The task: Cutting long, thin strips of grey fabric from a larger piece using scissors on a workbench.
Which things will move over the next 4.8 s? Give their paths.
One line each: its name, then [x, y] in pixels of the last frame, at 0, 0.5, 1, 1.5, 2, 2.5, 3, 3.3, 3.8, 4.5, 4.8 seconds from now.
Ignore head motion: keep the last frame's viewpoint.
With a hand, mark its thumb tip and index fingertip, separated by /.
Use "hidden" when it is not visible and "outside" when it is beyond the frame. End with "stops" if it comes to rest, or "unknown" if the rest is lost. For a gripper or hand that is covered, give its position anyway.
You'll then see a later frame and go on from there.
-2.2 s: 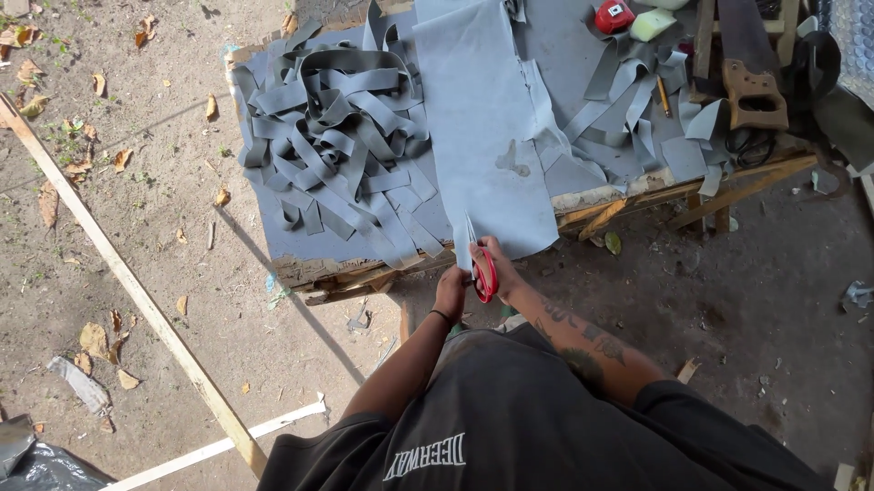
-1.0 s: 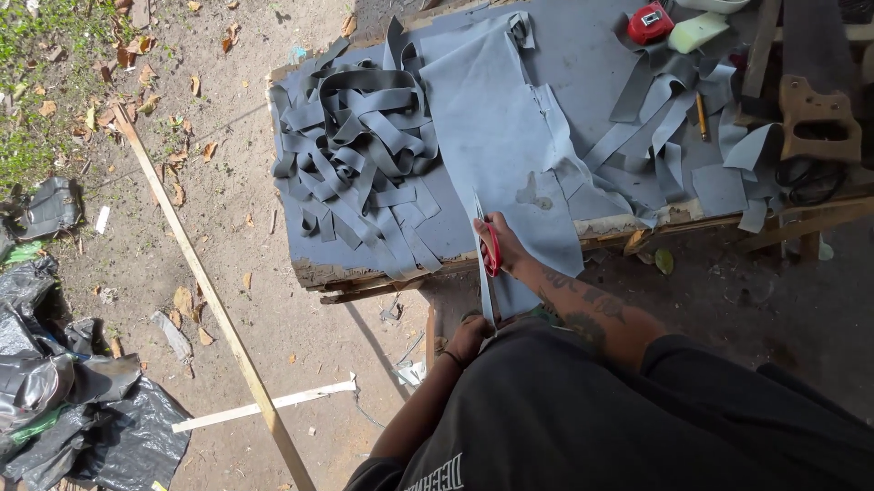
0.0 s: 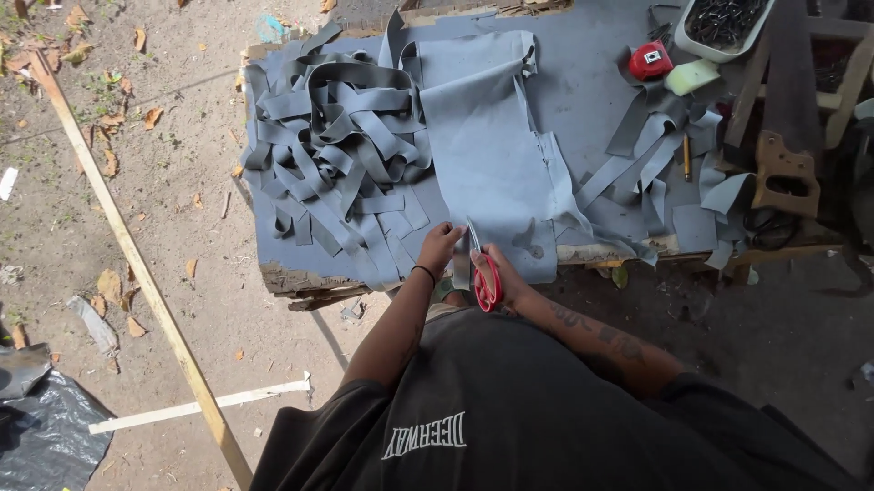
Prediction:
red-handled scissors: [483, 270] [466, 255] [466, 241] [461, 221] [459, 186] [455, 148] [457, 94] [460, 54] outside [550, 184] [610, 279]
large grey fabric piece: [489, 161] [488, 157] [488, 157] [484, 150] [484, 153] [482, 160] [483, 168] [486, 160] [489, 140] stops
grey fabric strip: hidden hidden hidden [447, 243] [447, 242] [446, 226] [445, 186] [444, 160] [455, 170] [369, 121] [369, 121]
left hand: [464, 227]/[460, 238] [455, 237]/[459, 241] [451, 254]/[456, 256] [440, 264]/[448, 273] [444, 277]/[446, 278] [447, 291]/[444, 287] [448, 273]/[447, 268] [451, 263]/[452, 262] [450, 246]/[452, 254] [301, 102]/[265, 112] [512, 165]/[500, 136]
right hand: [472, 250]/[472, 256] [456, 233]/[458, 239] [460, 221]/[459, 223] [454, 196]/[453, 202] [450, 160]/[450, 170] [444, 121]/[447, 134] [449, 58]/[450, 73] [449, 15]/[448, 36] outside [542, 168]/[544, 168] [604, 260]/[607, 261]

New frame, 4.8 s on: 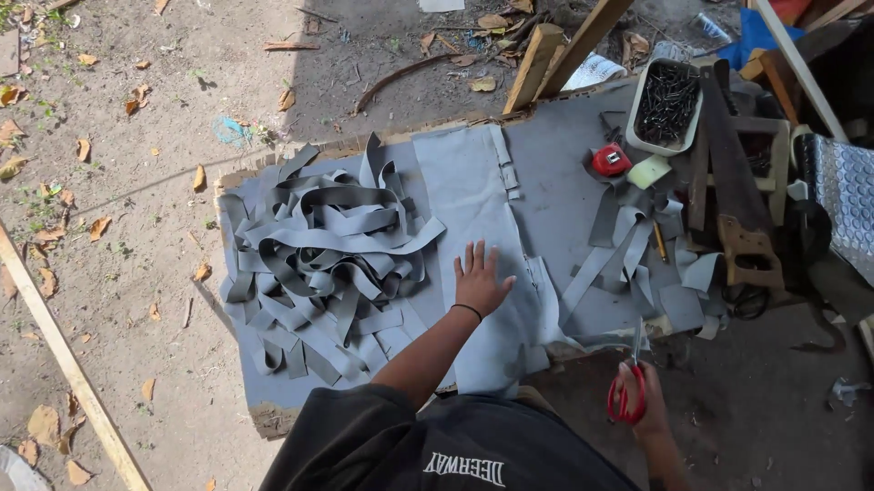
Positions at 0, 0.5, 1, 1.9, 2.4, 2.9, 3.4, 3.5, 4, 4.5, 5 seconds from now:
red-handled scissors: [630, 382] [695, 470] [694, 420] [563, 398] [527, 391] [543, 392] [569, 381] [569, 374] [554, 358] [538, 330] [527, 312]
large grey fabric piece: [481, 252] [498, 226] [491, 214] [507, 238] [485, 238] [495, 242] [507, 243] [508, 246] [524, 241] [533, 250] [519, 247]
left hand: [513, 276]/[496, 248] [501, 148]/[488, 126] [505, 304]/[486, 294] [508, 341]/[508, 341] [496, 348]/[499, 346] [511, 353]/[513, 354] [531, 368]/[534, 370] [540, 375]/[538, 380] [538, 402]/[532, 407] [549, 414]/[549, 410] [560, 413]/[557, 413]
right hand: [620, 363]/[621, 361] [683, 456]/[684, 464] [681, 407]/[677, 398] [554, 387]/[540, 383] [515, 375]/[517, 389] [528, 377]/[527, 389] [559, 367]/[550, 366] [558, 359]/[549, 358] [548, 340]/[537, 340] [527, 312]/[519, 312] [517, 296]/[513, 298]

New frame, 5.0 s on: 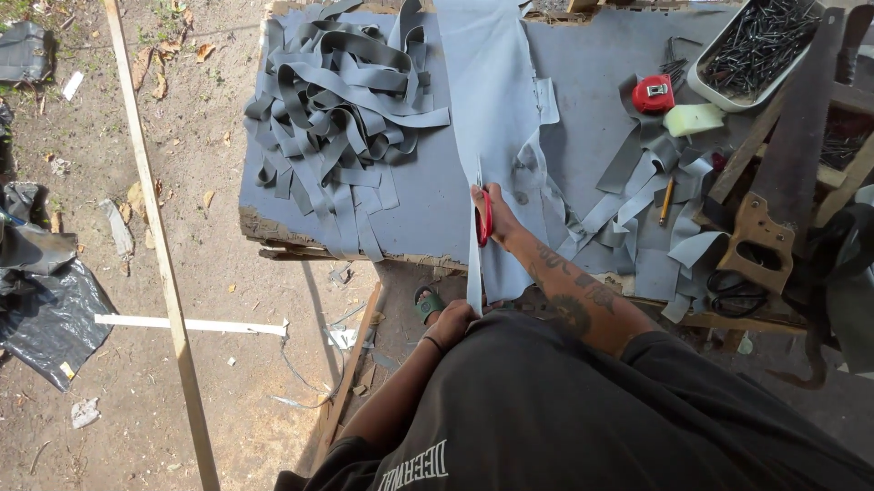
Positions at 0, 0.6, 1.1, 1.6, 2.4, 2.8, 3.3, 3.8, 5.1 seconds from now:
red-handled scissors: [482, 207] [473, 200] [461, 189] [455, 176] [449, 118] [447, 91] [442, 55] [439, 15] [494, 75]
large grey fabric piece: [498, 139] [480, 126] [469, 109] [477, 108] [467, 92] [465, 82] [468, 99] [466, 93] [467, 134]
grey fabric strip: [474, 270] [445, 250] [430, 225] [439, 226] [443, 175] [444, 163] [445, 149] [444, 127] [406, 130]
left hand: [479, 314]/[477, 313] [441, 219]/[428, 215] [457, 173]/[461, 178] [452, 187]/[451, 196] [441, 198]/[441, 212] [435, 207]/[440, 221] [435, 212]/[441, 224] [435, 202]/[432, 216] [397, 176]/[404, 172]
right hand: [474, 184]/[478, 193] [465, 176]/[467, 187] [453, 166]/[454, 177] [451, 151]/[448, 163] [441, 93]/[442, 107] [437, 65]/[440, 80] [431, 27]/[436, 43] outside/[432, 4] [465, 70]/[494, 58]

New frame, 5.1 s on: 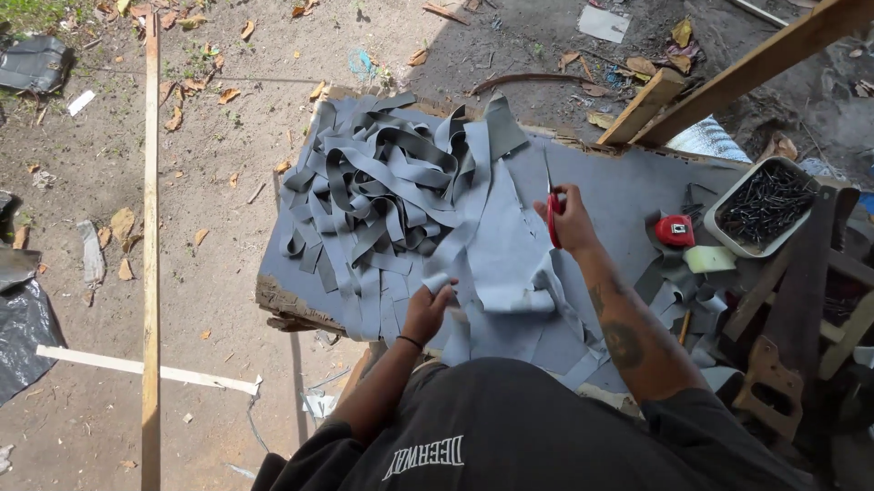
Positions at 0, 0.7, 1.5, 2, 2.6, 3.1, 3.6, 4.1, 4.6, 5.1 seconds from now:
red-handled scissors: [553, 209] [626, 400] outside [565, 480] outside outside outside [493, 482] [486, 450] [478, 447]
large grey fabric piece: [508, 239] [508, 239] [523, 249] [521, 244] [515, 253] [516, 278] [524, 278] [532, 274] [531, 296] [523, 303]
grey fabric strip: [457, 239] [425, 216] [460, 231] stops
left hand: [450, 288]/[454, 282] [411, 246]/[378, 229] [540, 134]/[555, 112] [535, 280]/[547, 254] [526, 320]/[532, 290] [487, 388]/[484, 357] [473, 364]/[464, 356] [480, 366]/[482, 355] [484, 389]/[481, 395] [482, 393]/[480, 394]
right hand: [529, 202]/[552, 191] [611, 384]/[634, 375] [585, 477]/outside [546, 465]/[573, 478] [557, 483]/[577, 487] outside outside [488, 477]/[490, 454] [483, 438]/[480, 419] [479, 427]/[473, 422]

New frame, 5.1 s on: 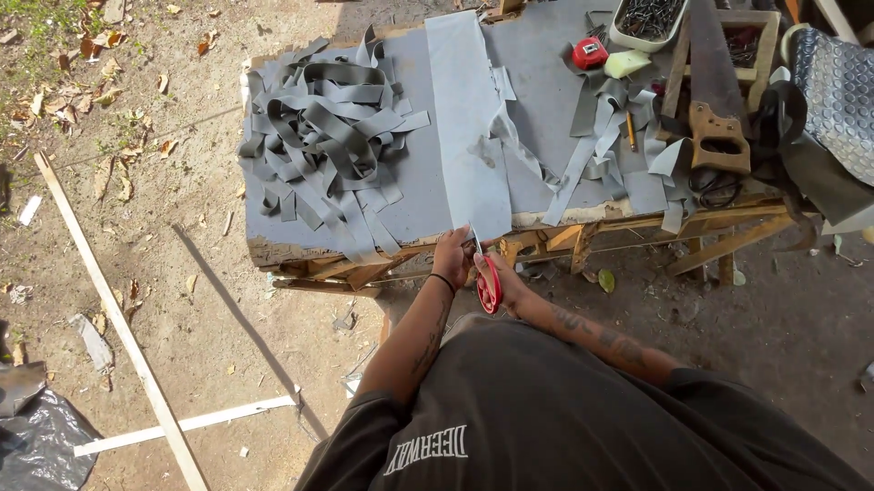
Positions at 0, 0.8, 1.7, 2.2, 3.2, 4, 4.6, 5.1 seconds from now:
red-handled scissors: [485, 276] [482, 262] [490, 223] [453, 254] [451, 257] [450, 247] [446, 232] [438, 241]
large grey fabric piece: [470, 128] [466, 130] [473, 115] [451, 120] [442, 121] [442, 124] [445, 138] [436, 136]
grey fabric strip: hidden hidden hidden hidden hidden [435, 250] [439, 273] [420, 230]
left hand: [468, 225]/[468, 230] [467, 249]/[467, 260] [455, 195]/[448, 194] [452, 216]/[458, 214] [444, 255]/[443, 255] [440, 298]/[447, 291] [449, 316]/[443, 317] [412, 225]/[402, 221]
right hand: [476, 253]/[474, 260] [473, 238]/[479, 241] [483, 199]/[483, 207] [447, 228]/[452, 235] [446, 234]/[444, 239] [448, 222]/[447, 227] [437, 209]/[439, 216] [430, 217]/[432, 227]

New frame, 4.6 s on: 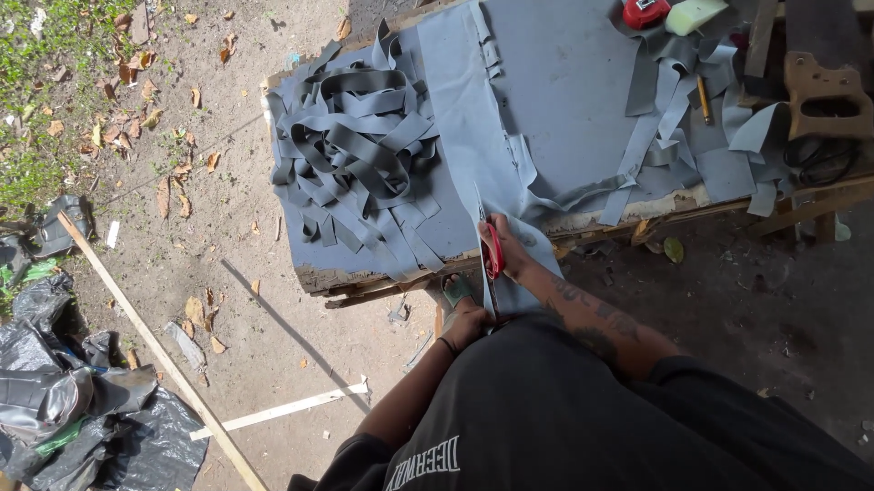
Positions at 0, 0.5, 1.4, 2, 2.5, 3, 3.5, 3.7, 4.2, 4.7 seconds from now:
red-handled scissors: [489, 241] [482, 256] [482, 254] [485, 248] [481, 255] [483, 258] [479, 246] [481, 242] [477, 219] [470, 215]
large grey fabric piece: [478, 143] [468, 142] [464, 157] [477, 180] [467, 169] [473, 174] [476, 169] [477, 170] [485, 177] [486, 184]
grey fabric strip: [486, 286] [461, 246] [462, 243] [470, 254] [461, 237] [465, 243] [462, 231] stops
left hand: [501, 324]/[495, 324] [453, 235]/[442, 228] [470, 254]/[466, 254] [475, 286]/[479, 285] [461, 215]/[459, 222] [466, 231]/[474, 229] [460, 248]/[457, 256] [463, 253]/[460, 261] [468, 265]/[461, 277] [461, 277]/[456, 281]
right hand: [477, 220]/[480, 223] [471, 233]/[474, 239] [472, 233]/[470, 236] [479, 224]/[477, 228] [470, 234]/[470, 240] [473, 235]/[472, 240] [470, 221]/[471, 226] [471, 216]/[471, 220] [469, 196]/[468, 202] [461, 191]/[459, 201]

